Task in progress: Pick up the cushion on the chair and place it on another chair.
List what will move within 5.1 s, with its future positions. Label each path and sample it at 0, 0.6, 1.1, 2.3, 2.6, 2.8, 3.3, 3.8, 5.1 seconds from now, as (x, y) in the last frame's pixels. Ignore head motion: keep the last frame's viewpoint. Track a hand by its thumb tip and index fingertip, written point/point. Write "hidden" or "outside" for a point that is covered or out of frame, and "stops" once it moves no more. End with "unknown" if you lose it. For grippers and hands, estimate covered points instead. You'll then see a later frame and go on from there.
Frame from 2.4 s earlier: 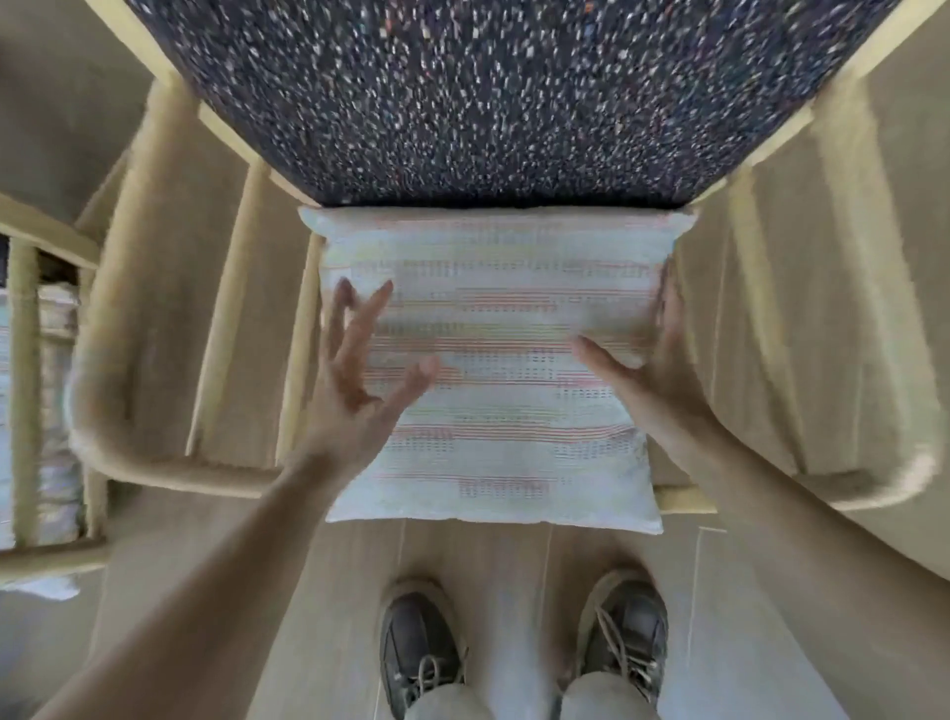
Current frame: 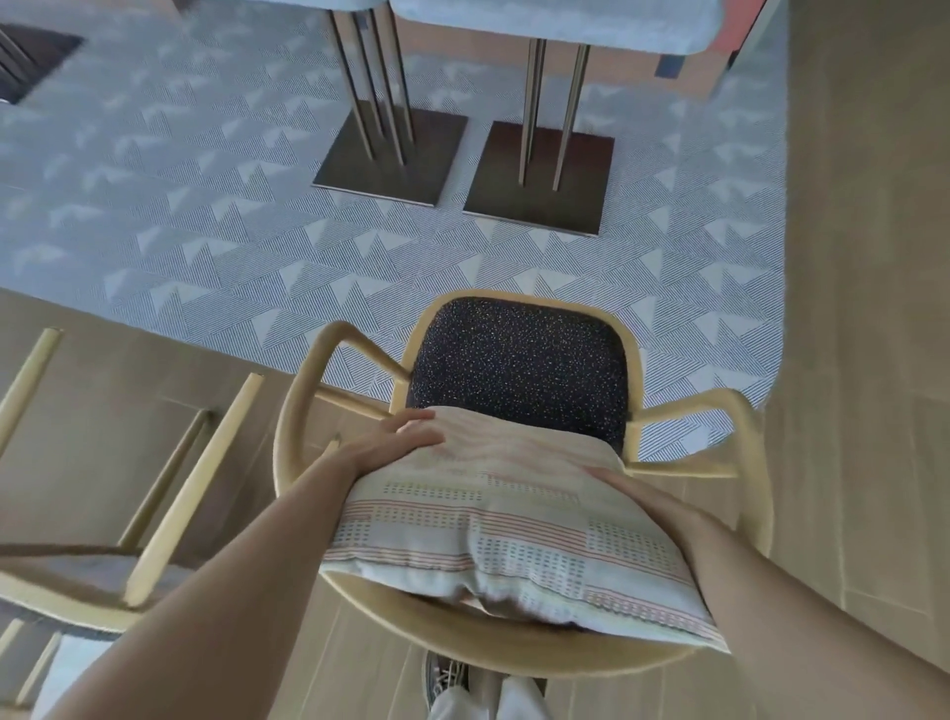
wooden armchair with striped cushion: (512, 460) (507, 429) stops
wooden armchair with striped cushion: (89, 609) (89, 609) (89, 609) (89, 609) (89, 609) (89, 609) (89, 609) (180, 610) (68, 463)
right hand: (572, 474)/(570, 486) (645, 167)/(575, 126) unknown

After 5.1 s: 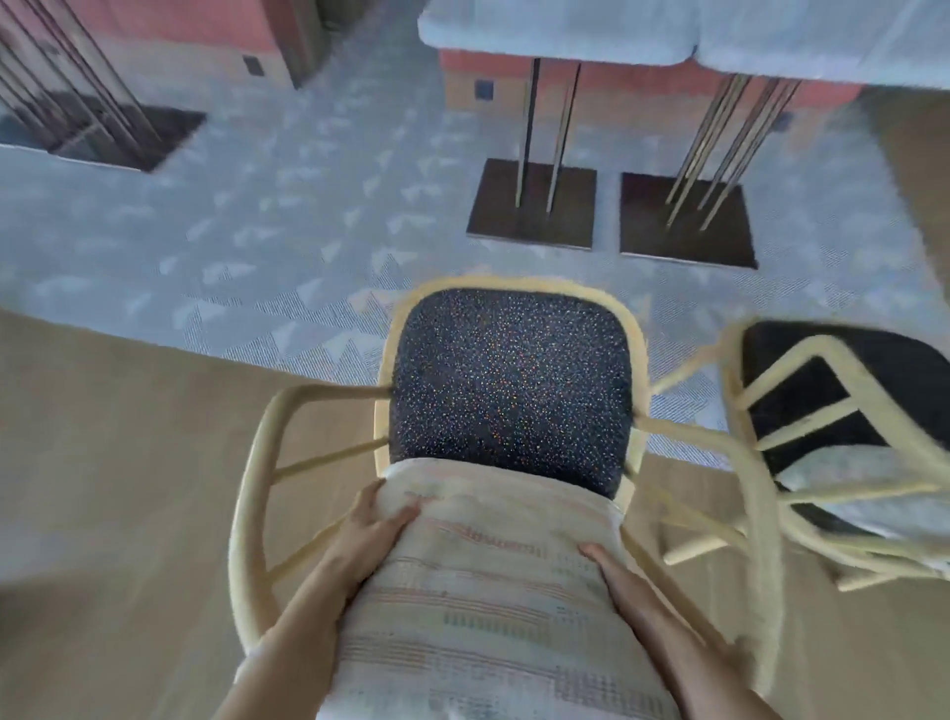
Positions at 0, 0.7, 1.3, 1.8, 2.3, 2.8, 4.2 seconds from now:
wooden armchair with striped cushion: (502, 505) (520, 356) (499, 353) (496, 320) (496, 320) (496, 320) hidden
left hand: (417, 499)/(390, 474) (465, 326)/(442, 338) (447, 319)/(428, 321) (457, 242)/(459, 248) outside unknown
right hand: (572, 551)/(567, 575) (581, 371)/(585, 398) (555, 362)/(557, 399) (575, 303)/(592, 322) outside unknown

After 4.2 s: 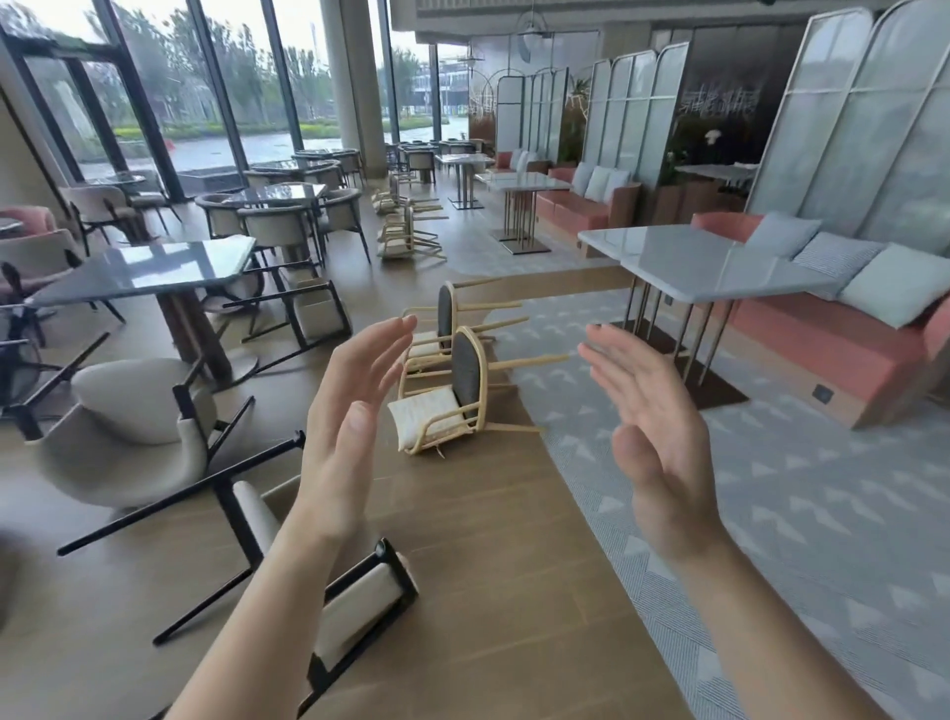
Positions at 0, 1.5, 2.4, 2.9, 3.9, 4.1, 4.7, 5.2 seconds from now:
wooden armchair with striped cushion: (445, 408) (445, 408) (445, 408) (445, 408) (445, 408) (448, 409) (447, 372) (485, 352)
left hand: (369, 377)/(400, 309) (400, 191)/(404, 186) (402, 194)/(414, 196) (425, 240)/(438, 246) (429, 397)/(441, 390) (429, 400)/(441, 390) (428, 351)/(440, 347) (474, 316)/(484, 316)
right hand: (611, 409)/(587, 334) (449, 195)/(450, 198) (424, 201)/(438, 207) (444, 249)/(459, 256) (434, 410)/(453, 424) (440, 417)/(457, 428) (439, 375)/(447, 370) (482, 342)/(480, 349)

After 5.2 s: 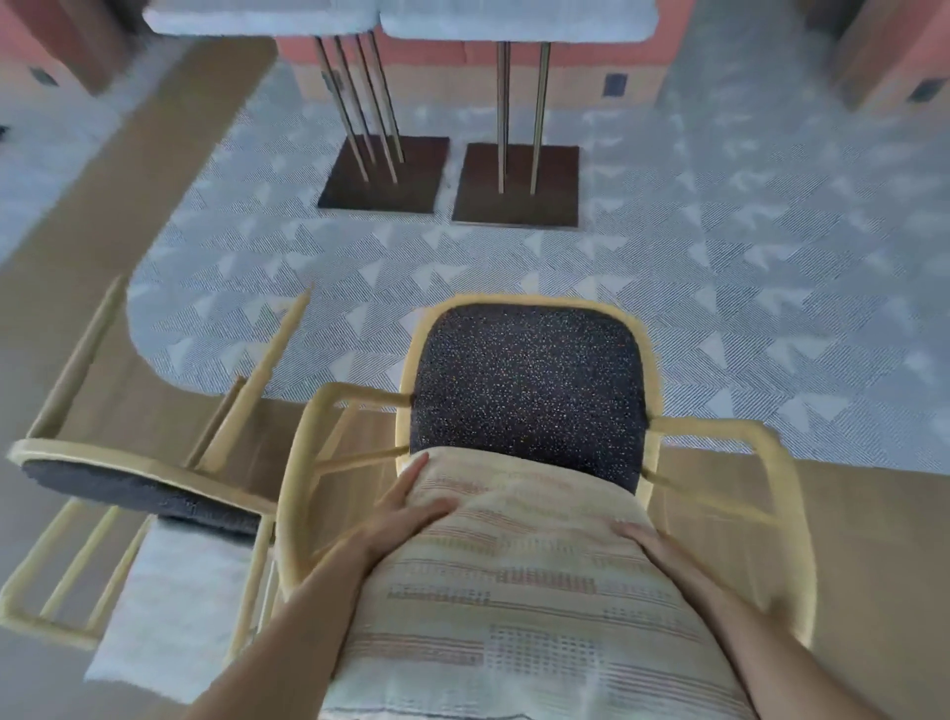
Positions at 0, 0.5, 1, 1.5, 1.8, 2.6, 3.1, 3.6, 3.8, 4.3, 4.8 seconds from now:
wooden armchair with striped cushion: (522, 497) (532, 432) (475, 401) stops
wooden armchair with striped cushion: (186, 549) (186, 549) (186, 549) (186, 549) (186, 549) (186, 549) (186, 549) (186, 549) (186, 549) (186, 549) (228, 547)
left hand: (456, 498)/(432, 448) (467, 392)/(451, 373) (457, 319)/(462, 322) unknown
right hand: (608, 529)/(602, 539) (610, 411)/(603, 427) (599, 345)/(612, 358) unknown

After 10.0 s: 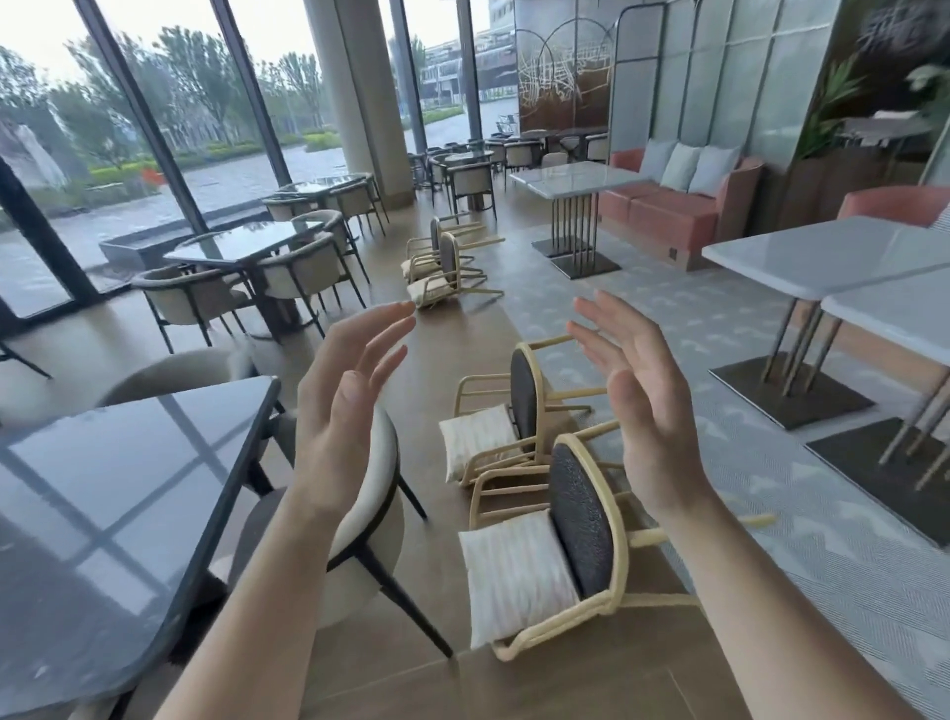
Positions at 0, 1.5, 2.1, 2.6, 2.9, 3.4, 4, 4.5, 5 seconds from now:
wooden armchair with striped cushion: (542, 564) (542, 564) (543, 559) (551, 541) (591, 507) (672, 462) (724, 447) (708, 418) (708, 418)
left hand: (360, 347)/(403, 298) (534, 513)/(539, 512) (533, 538)/(535, 514) (539, 518)/(535, 509) (568, 478)/(571, 462) (647, 428)/(650, 423) (705, 408)/(698, 409) (720, 370)/(722, 370) (564, 178)/(562, 182)
right hand: (606, 353)/(581, 297) (550, 564)/(578, 593) (551, 576)/(560, 596) (566, 563)/(574, 562) unknown

